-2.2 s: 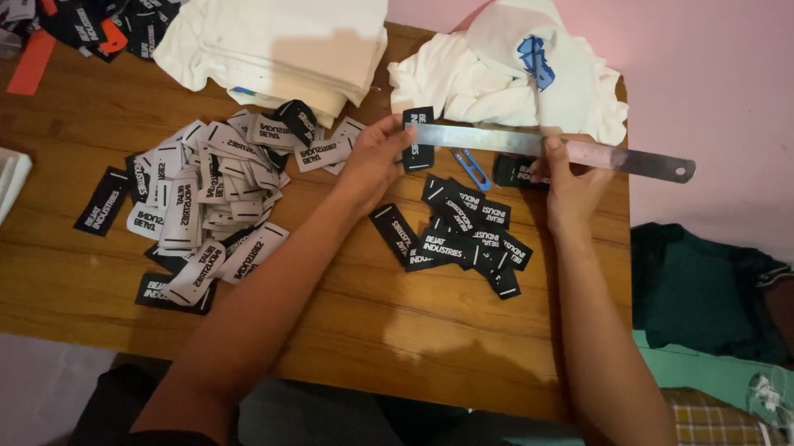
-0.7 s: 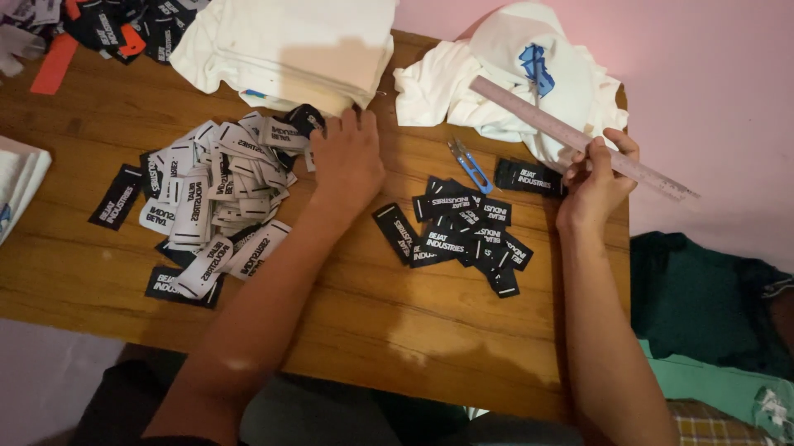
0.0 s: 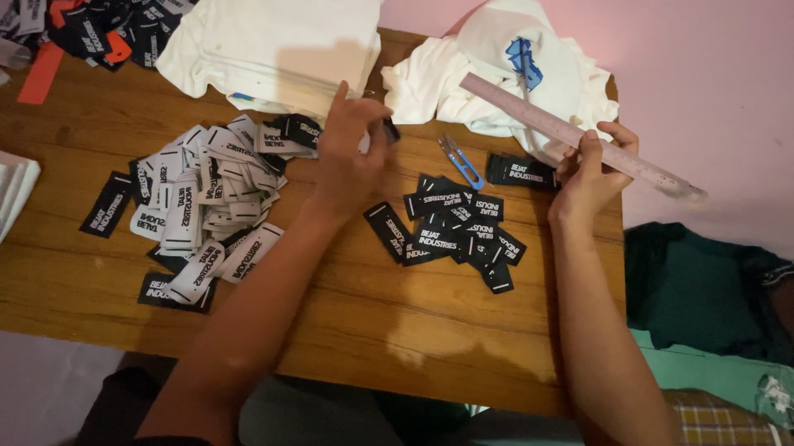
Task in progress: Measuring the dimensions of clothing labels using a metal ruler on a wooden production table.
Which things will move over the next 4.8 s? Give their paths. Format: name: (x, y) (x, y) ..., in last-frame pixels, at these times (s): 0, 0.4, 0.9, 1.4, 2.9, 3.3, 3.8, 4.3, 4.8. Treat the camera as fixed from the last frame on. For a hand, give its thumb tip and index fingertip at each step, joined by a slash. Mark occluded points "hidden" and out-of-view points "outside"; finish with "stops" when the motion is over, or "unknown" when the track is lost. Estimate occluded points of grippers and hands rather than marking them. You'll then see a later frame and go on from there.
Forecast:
metal ruler: (583, 138) (574, 144) (538, 145) stops
black woven label with white back: (382, 126) (388, 132) (410, 161) stops
left hand: (376, 120)/(392, 115) (374, 125)/(368, 100) (409, 136)/(401, 114) (414, 144)/(409, 113) (400, 120)/(417, 124) (396, 117)/(415, 119) (397, 114)/(418, 118) (390, 107)/(418, 118) (410, 141)/(414, 118)
right hand: (593, 129)/(604, 127) (591, 130)/(605, 129) (570, 129)/(583, 127) (545, 129)/(560, 126) stops

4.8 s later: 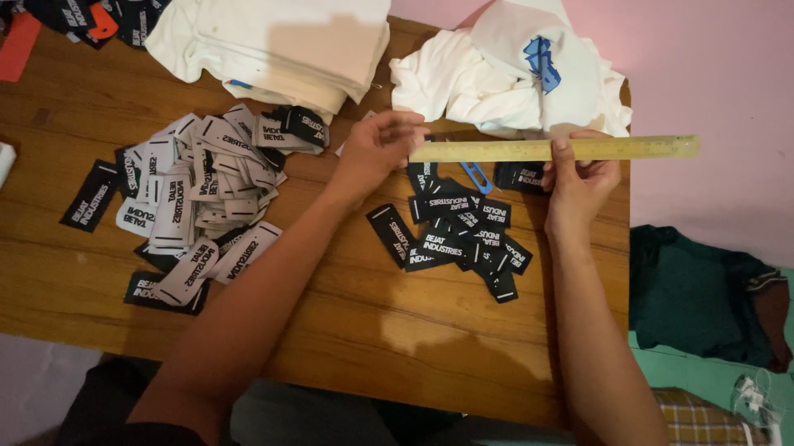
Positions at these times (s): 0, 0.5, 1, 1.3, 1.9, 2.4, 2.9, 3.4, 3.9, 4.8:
black woven label with white back: (421, 168) (417, 168) (420, 158) (415, 138) (416, 138) (418, 129) (432, 139) (429, 142) stops
left hand: (419, 140)/(424, 115) (417, 142)/(424, 123) (410, 131)/(411, 110) (412, 140)/(397, 97) (415, 128)/(405, 121) (415, 131)/(403, 129) (422, 135)/(436, 131) (406, 105)/(438, 131) (413, 112)/(441, 137) (417, 120)/(430, 140)

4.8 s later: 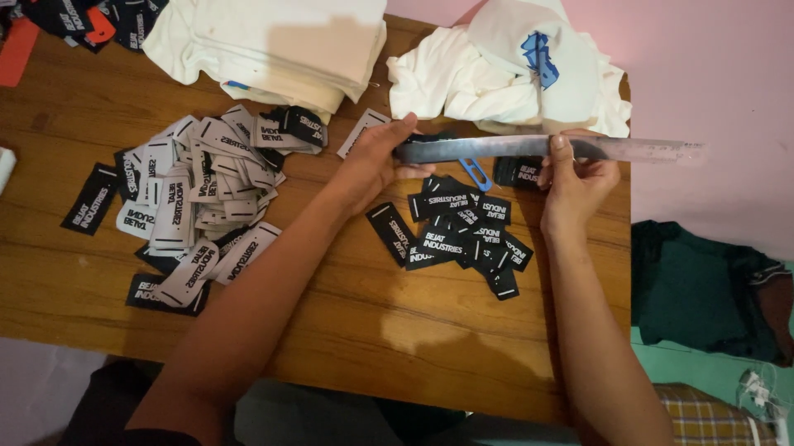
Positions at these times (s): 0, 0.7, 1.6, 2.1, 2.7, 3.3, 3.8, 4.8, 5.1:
left hand: (414, 117)/(428, 138) (417, 119)/(443, 122) (410, 111)/(442, 129) (411, 116)/(435, 136) (403, 105)/(433, 120) (394, 116)/(418, 93) (420, 136)/(440, 129) (418, 190)/(451, 145) (424, 186)/(458, 144)
right hand: (558, 131)/(563, 136) (550, 133)/(557, 136) (557, 131)/(562, 138) (549, 135)/(556, 145) (546, 136)/(548, 151) (552, 134)/(554, 153) (558, 131)/(562, 146) (557, 135)/(563, 137) (563, 134)/(570, 132)

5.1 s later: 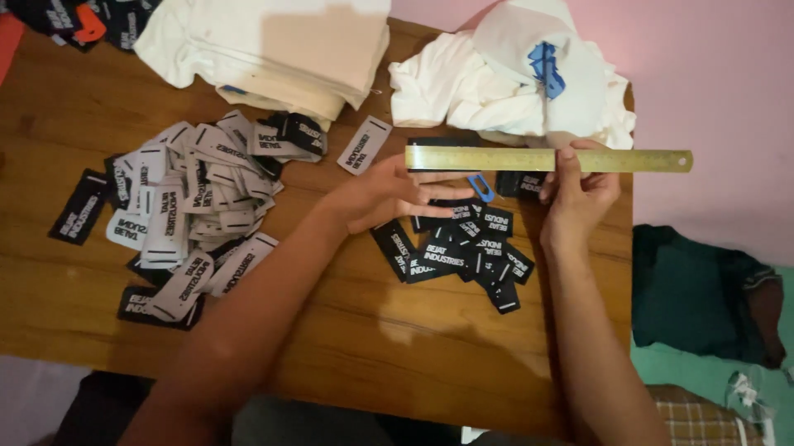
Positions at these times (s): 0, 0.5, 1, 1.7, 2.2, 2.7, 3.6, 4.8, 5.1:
metal ruler: (550, 160) (548, 157) (559, 160) (557, 159) (552, 179) (561, 183) (582, 179) (614, 184) (611, 186)
black woven label with white back: (363, 145) (363, 145) (363, 145) (363, 145) (363, 145) (363, 145) (363, 145) (379, 137) (403, 153)
black woven label with white back: (443, 150) (444, 149) (446, 151) (440, 147) (452, 158) (452, 160) (463, 150) hidden hidden
left hand: (427, 200)/(461, 157) (429, 190)/(466, 152) (430, 190)/(464, 156) (430, 152)/(437, 155) (439, 163)/(465, 171) (440, 162)/(465, 168) (427, 146)/(444, 138) (386, 142)/(378, 117) (409, 137)/(415, 133)
right hand: (568, 148)/(575, 146) (563, 144)/(573, 144) (568, 142)/(579, 143) (574, 147)/(591, 136) (500, 171)/(507, 146) (494, 170)/(505, 140) (522, 166)/(522, 129) (544, 153)/(545, 152) (545, 155)/(540, 137)

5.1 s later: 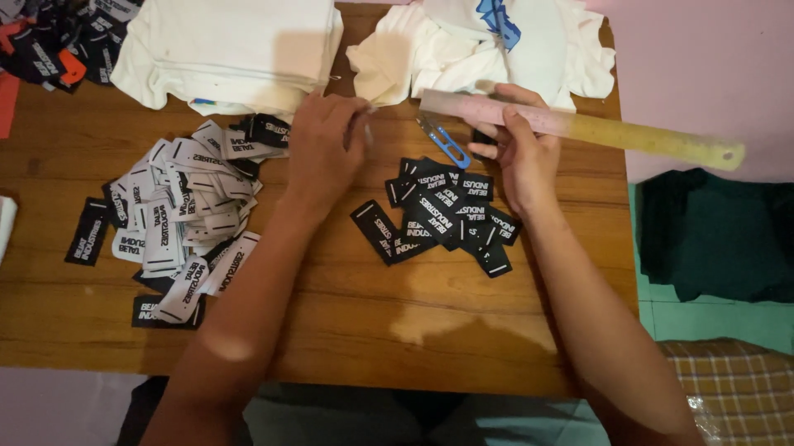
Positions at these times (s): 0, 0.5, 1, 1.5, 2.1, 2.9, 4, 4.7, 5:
metal ruler: (581, 128) (542, 125) (542, 127) (545, 127) (536, 125) (532, 123) (544, 124) stops
black woven label with white back: (361, 131) (376, 136) (403, 154) (412, 149) (420, 155) (434, 143) stops
left hand: (366, 115)/(370, 109) (348, 93)/(401, 111) (357, 102)/(430, 133) (353, 98)/(431, 136) (414, 142)/(417, 124) (415, 151)/(413, 133) (408, 143)/(410, 131) (412, 140)/(411, 119) (412, 142)/(411, 123)
right hand: (508, 108)/(501, 91) (500, 114)/(496, 109) (455, 142)/(459, 123) (461, 132)/(459, 112) (472, 131)/(465, 115) (472, 126)/(478, 105) (476, 124)/(487, 113) stops

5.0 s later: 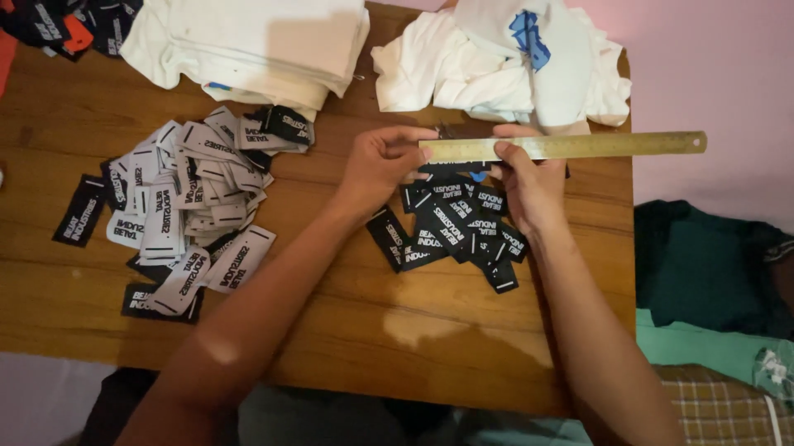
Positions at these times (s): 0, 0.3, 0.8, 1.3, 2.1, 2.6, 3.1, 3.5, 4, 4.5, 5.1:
metal ruler: (562, 147) (565, 147) (568, 147) (568, 147) (543, 148) (561, 145) (561, 150) (576, 155) (572, 152) stops
black woven label with white back: (458, 159) (458, 158) (457, 159) (457, 158) (432, 196) (425, 173) (431, 174) stops
left hand: (434, 152)/(434, 132) (436, 151)/(435, 132) (435, 148)/(434, 131) (435, 151)/(434, 133) (443, 173)/(448, 169) (436, 159)/(435, 138) (434, 158)/(434, 141) (442, 165)/(438, 145) (440, 162)/(439, 148) stops
right hand: (496, 144)/(500, 127) (496, 143)/(501, 128) (494, 144)/(500, 128) (494, 144)/(500, 128) (462, 171)/(465, 152) (488, 144)/(495, 133) (479, 152)/(487, 130) (467, 161)/(467, 138) stops

